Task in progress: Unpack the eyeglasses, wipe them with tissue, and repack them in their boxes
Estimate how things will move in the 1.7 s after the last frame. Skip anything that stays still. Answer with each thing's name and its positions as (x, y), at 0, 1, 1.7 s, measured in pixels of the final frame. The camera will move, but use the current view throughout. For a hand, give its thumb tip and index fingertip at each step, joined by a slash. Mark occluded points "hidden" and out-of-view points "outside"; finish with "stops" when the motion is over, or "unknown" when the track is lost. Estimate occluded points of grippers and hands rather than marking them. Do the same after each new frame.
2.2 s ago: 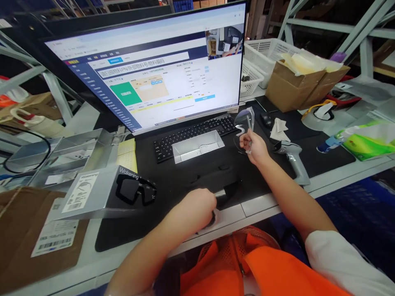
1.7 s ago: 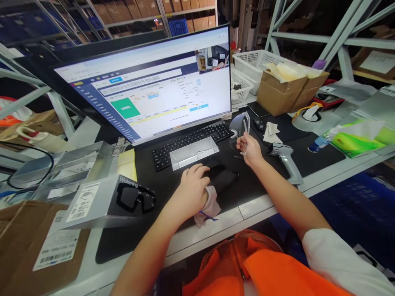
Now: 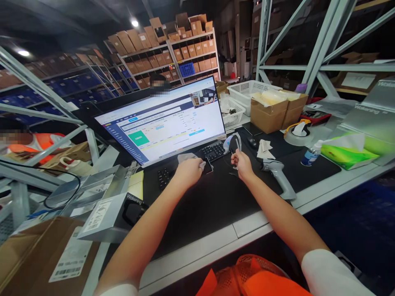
gray drawstring pouch: (196, 163) (185, 152) (208, 162)
black glasses case: (206, 165) (193, 167) hidden
left hand: (201, 163)/(203, 164) (181, 139)/(183, 144) (210, 159)/(207, 152)

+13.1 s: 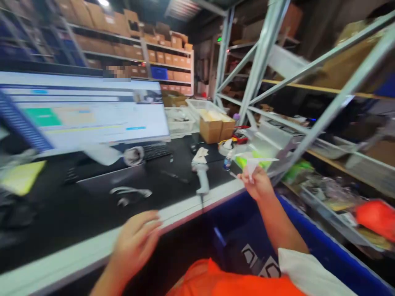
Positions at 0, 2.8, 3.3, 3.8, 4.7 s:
clear-framed eyeglasses: (130, 196) (130, 196) (130, 196) (130, 196) (111, 172)

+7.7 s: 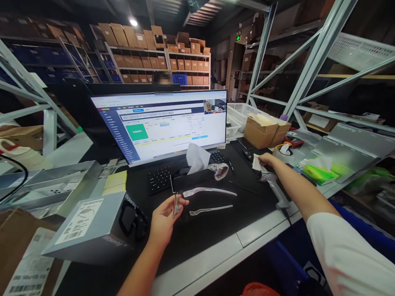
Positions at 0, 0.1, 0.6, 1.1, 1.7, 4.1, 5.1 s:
clear-framed eyeglasses: (191, 201) (193, 202) (215, 203) (214, 202) (215, 194) (208, 176) (232, 201)
off-white wiping cloth: (257, 163) (264, 156) (267, 148) (248, 166) (218, 195) (251, 194) (229, 197)
left hand: (185, 204)/(181, 199) (186, 204)/(181, 197) (199, 206)/(205, 193) (204, 200)/(206, 192) (205, 199)/(207, 192) (197, 186)/(196, 177) (220, 201)/(216, 191)
right hand: (255, 144)/(257, 143) (267, 139)/(266, 141) (273, 138)/(271, 137) unknown

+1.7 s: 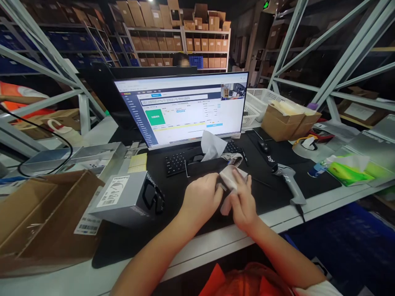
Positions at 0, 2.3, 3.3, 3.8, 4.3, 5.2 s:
clear-framed eyeglasses: (227, 183) (222, 165) (244, 191) (240, 182) (235, 186) (239, 189)
off-white wiping cloth: (230, 184) (262, 188) (244, 187) (239, 195) (235, 188) (257, 190)
left hand: (217, 186)/(219, 180) (211, 174)/(210, 164) (232, 190)/(229, 179) (231, 187)/(228, 177) stops
right hand: (231, 198)/(225, 192) (272, 184)/(255, 181) (248, 182)/(235, 178) (252, 179)/(235, 174) (240, 180)/(228, 174) (270, 185)/(253, 177)

